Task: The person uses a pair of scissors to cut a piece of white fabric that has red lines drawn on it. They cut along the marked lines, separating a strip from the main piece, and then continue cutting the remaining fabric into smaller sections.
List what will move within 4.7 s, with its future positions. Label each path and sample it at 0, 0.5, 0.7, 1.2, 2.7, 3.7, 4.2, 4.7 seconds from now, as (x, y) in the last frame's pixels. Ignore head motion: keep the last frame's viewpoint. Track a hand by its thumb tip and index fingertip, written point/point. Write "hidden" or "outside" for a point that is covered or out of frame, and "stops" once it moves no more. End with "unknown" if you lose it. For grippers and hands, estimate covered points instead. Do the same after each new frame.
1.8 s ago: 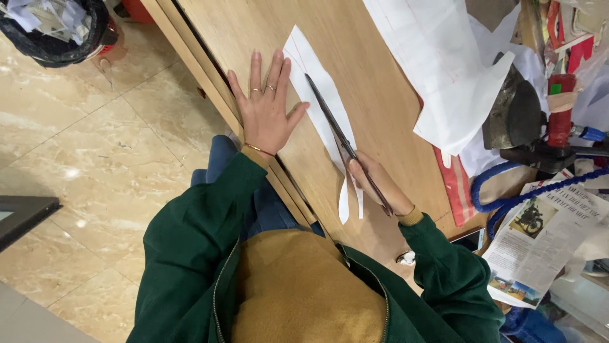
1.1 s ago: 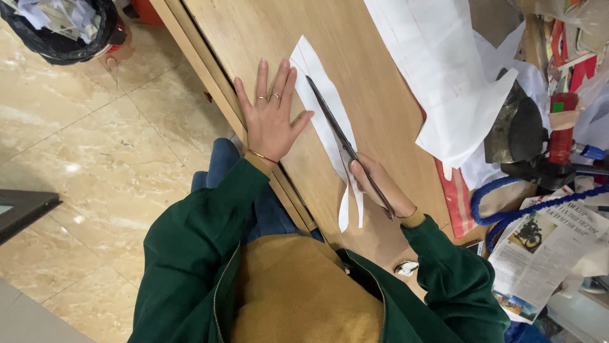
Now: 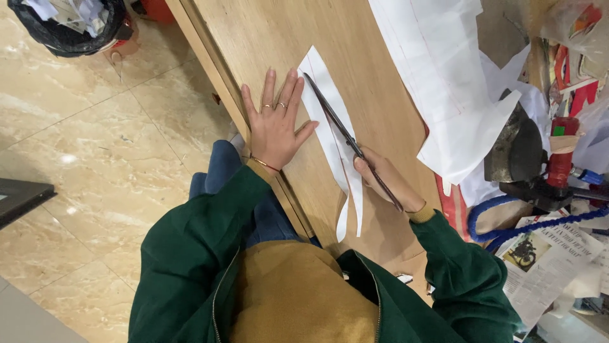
large tailor's scissors: (349, 140) (352, 135) (353, 131) (355, 129) (393, 150) (408, 209) stops
narrow tapered white fabric strip: (326, 143) (327, 140) (326, 140) (326, 139) (335, 136) (405, 292) outside outside
angular white fabric offcut: (341, 111) (340, 105) (340, 102) (340, 102) (347, 115) (347, 115) (339, 145) (315, 133)
left hand: (320, 119)/(303, 77) (320, 118)/(304, 77) (321, 118)/(303, 76) (321, 117)/(303, 77) (323, 115)/(307, 75) (391, 288)/(386, 274) (376, 224)/(382, 215) (331, 160)/(339, 153)
right hand: (354, 155)/(353, 166) (352, 145)/(349, 153) (357, 140)/(353, 148) (353, 139)/(355, 148) (372, 174)/(391, 171) (401, 304)/(426, 282) outside (416, 296)/(430, 301)

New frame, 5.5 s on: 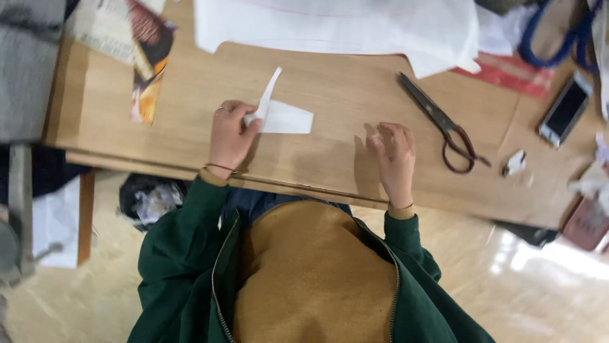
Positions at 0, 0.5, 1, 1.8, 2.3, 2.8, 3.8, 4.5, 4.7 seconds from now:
large tailor's scissors: (442, 120) (442, 120) (442, 120) (442, 120) (442, 120) (442, 120) (460, 167) (465, 164) (488, 163)
angular white fabric offcut: (271, 115) (252, 148) (129, 225) hidden hidden hidden hidden hidden hidden
large white fabric with red lines: (343, 21) (343, 21) (343, 21) (316, 20) (331, 18) (344, 101) (331, 108) (325, 102) (323, 100)
left hand: (259, 120)/(256, 109) (228, 171)/(225, 163) (128, 223)/(111, 232) (215, 14)/(196, 12) (202, 12)/(195, 13) (210, 103)/(196, 90) (211, 124)/(193, 104) (352, 151)/(357, 126) (352, 150)/(358, 126)
right hand: (375, 137)/(381, 124) (294, 147)/(291, 133) (304, 139)/(302, 123) (482, 66)/(497, 62) (476, 26)/(482, 26) (470, 117)/(477, 120) (468, 178)/(480, 155) (468, 174)/(480, 166) (492, 210)/(503, 210)

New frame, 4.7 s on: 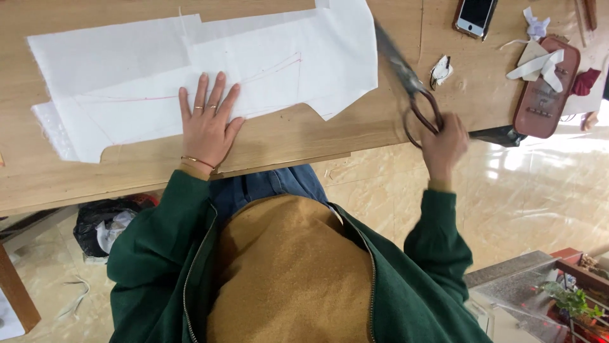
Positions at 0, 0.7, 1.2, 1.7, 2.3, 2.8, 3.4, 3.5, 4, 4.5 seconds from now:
large tailor's scissors: (408, 80) (341, 169) (312, 182) (297, 163) (291, 154) (292, 152) (293, 136) (293, 134) (293, 132) (292, 129)
left hand: (245, 116)/(240, 86) (277, 85)/(287, 75) (288, 116)/(295, 85) (279, 101)/(292, 77) (280, 99)/(290, 73) (279, 98)/(290, 71) (278, 95)/(285, 66) stops
right hand: (425, 129)/(435, 125) (339, 201)/(337, 176) (332, 207)/(293, 204) (295, 181)/(292, 161) (281, 171)/(295, 154) (282, 167)/(291, 153) (282, 153)/(280, 148) (283, 151)/(283, 146) (283, 147)/(281, 146) (280, 144)/(277, 144)

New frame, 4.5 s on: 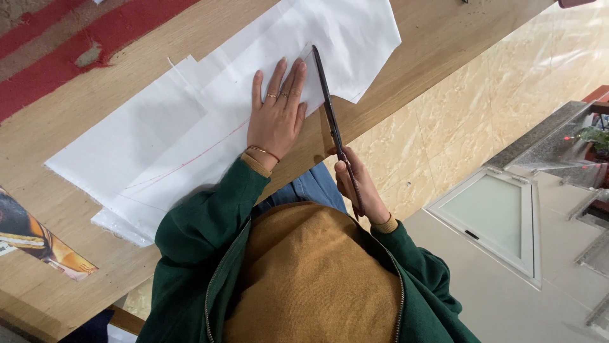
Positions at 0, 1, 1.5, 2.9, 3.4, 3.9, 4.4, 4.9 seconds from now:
large tailor's scissors: (336, 132) (374, 136) (329, 227) (237, 236) (247, 225) (236, 229) (223, 233) (220, 237)
left hand: (304, 100)/(304, 67) (331, 96)/(335, 63) (203, 211)/(198, 202) (178, 219)/(168, 211) (177, 220)/(166, 213) (175, 223)/(159, 213) stops
right hand: (338, 162)/(325, 153) (380, 161)/(364, 155) (357, 242)/(333, 238) (247, 265)/(243, 236) (257, 252)/(255, 231) (248, 256)/(246, 237) (238, 259)/(233, 242) (233, 262)/(228, 246)

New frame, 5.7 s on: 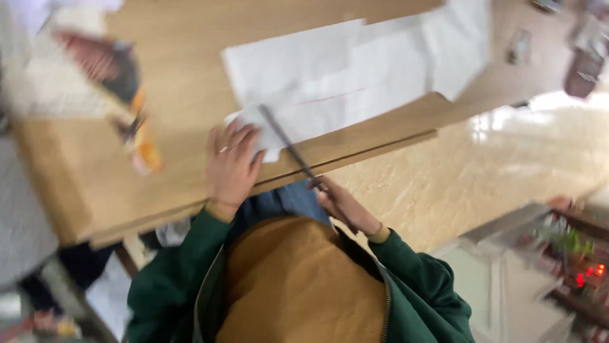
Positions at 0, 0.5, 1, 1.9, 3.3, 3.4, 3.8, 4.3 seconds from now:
large tailor's scissors: (304, 167) (390, 197) (476, 173) (496, 90) (481, 81) (480, 81) (468, 80) (463, 81)
large white fabric with red lines: (357, 76) (357, 76) (357, 76) (357, 76) (357, 76) (357, 76) (357, 76) (384, 65)
left hand: (264, 150)/(258, 130) (300, 150)/(290, 129) (431, 161)/(436, 135) (414, 113)/(405, 107) (423, 105)/(409, 94) (424, 105)/(408, 95) (425, 106)/(409, 97) (419, 98)/(412, 94)
right hand: (318, 192)/(308, 186) (410, 222)/(374, 208) (496, 189)/(459, 183) (529, 78)/(501, 112) (505, 82)/(477, 88) (503, 83)/(476, 88) (496, 80)/(469, 86) (489, 83)/(470, 87)

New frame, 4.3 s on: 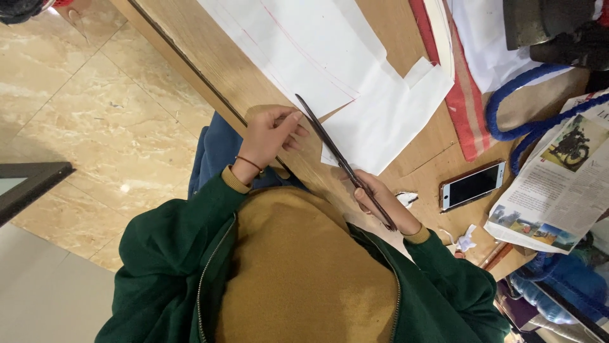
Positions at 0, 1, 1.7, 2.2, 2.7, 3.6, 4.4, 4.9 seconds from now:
large tailor's scissors: (344, 163) (340, 151) (337, 143) (330, 133) (321, 118) (308, 96) (299, 82) (288, 65)
large white fabric with red lines: (314, 54) (312, 47) (309, 46) (304, 44) (299, 37) (284, 20) (274, 8) outside
left hand: (299, 114)/(302, 113) (294, 112)/(294, 95) (296, 111)/(293, 94) (292, 108)/(295, 94) (291, 111)/(294, 97) (288, 106)/(293, 96) (284, 103)/(291, 93) (283, 101)/(291, 94)
right hand: (354, 186)/(342, 177) (353, 173)/(336, 168) (348, 165)/(336, 158) (341, 156)/(330, 151) (333, 138)/(321, 137) (325, 116)/(313, 124) (315, 99)/(305, 114) (303, 82)/(297, 99)

